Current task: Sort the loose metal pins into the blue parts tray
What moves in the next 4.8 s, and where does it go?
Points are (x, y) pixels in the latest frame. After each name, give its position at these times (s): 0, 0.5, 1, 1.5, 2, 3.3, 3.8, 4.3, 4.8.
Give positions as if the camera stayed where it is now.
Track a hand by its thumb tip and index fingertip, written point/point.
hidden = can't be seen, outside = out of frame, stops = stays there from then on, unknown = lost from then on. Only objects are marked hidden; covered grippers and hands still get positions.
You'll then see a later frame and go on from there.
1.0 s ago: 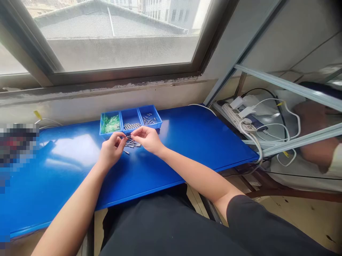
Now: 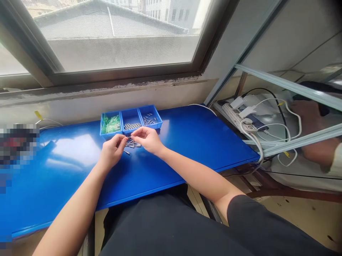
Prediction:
right hand: (130, 138)/(133, 136) (130, 139)/(133, 136) (130, 138)/(133, 136) (130, 139)/(133, 137) (130, 139)/(133, 137) (129, 141)/(128, 139) (129, 138)/(133, 136) (128, 138)/(132, 141) (129, 134)/(133, 145)

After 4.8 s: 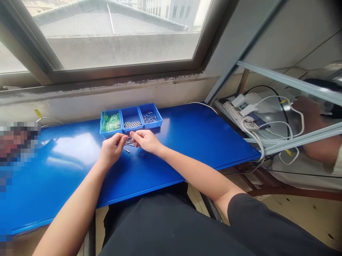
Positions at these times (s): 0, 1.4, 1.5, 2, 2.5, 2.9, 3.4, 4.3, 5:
small metal pin: (129, 136) (142, 122) (146, 121) hidden hidden hidden hidden hidden hidden
small metal pin: hidden hidden hidden hidden hidden (140, 134) (135, 130) (129, 136) (130, 134)
right hand: (130, 133)/(133, 144) (141, 121)/(142, 122) (145, 119)/(145, 119) (149, 121)/(147, 119) (142, 134)/(138, 134) (143, 135)/(139, 135) (136, 132)/(133, 130) (131, 134)/(132, 131) (131, 136)/(133, 131)

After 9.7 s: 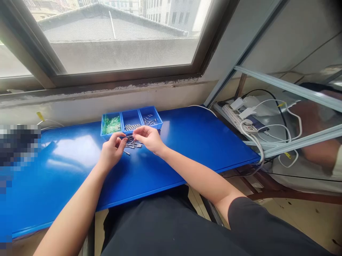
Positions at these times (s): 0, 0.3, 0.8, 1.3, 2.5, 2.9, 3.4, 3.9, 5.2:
left hand: (127, 141)/(126, 138) (126, 140)/(126, 140) (126, 141)/(126, 140) (127, 141)/(126, 139) (127, 141)/(126, 140) (127, 141)/(126, 143) (126, 140)/(126, 143) (126, 140)/(126, 146) (129, 141)/(128, 141)
right hand: (132, 137)/(134, 133) (131, 138)/(133, 135) (131, 139)/(133, 135) (130, 139)/(133, 136) (130, 138)/(133, 136) (130, 139)/(133, 136) (130, 140)/(132, 136) (130, 143)/(128, 141) (130, 138)/(132, 140)

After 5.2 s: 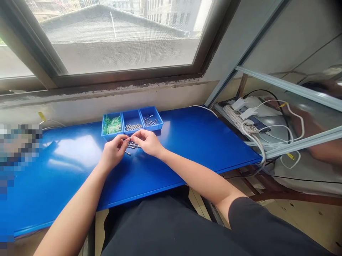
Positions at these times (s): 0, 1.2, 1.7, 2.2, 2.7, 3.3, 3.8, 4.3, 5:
right hand: (130, 138)/(132, 139) (128, 141)/(129, 141) (129, 138)/(129, 142) (131, 135)/(133, 147) (130, 139)/(131, 142) (129, 138)/(132, 140) (131, 137)/(132, 140) (132, 135)/(134, 144) (130, 139)/(129, 139)

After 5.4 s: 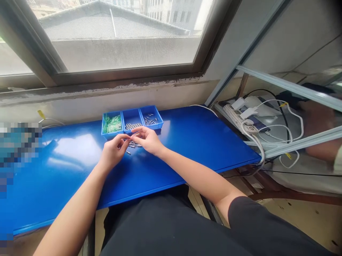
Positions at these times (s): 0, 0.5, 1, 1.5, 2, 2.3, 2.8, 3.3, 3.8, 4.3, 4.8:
small metal pin: (131, 137) (130, 135) (146, 124) hidden hidden hidden hidden hidden hidden hidden hidden
small metal pin: hidden hidden hidden hidden (140, 137) (137, 137) (131, 138) stops
right hand: (130, 139)/(131, 133) (132, 135)/(132, 133) (146, 125)/(146, 124) (139, 135)/(137, 134) (144, 139)/(140, 138) (140, 141)/(137, 138) (135, 141)/(132, 139) (133, 138)/(131, 137) (133, 138)/(132, 137) stops

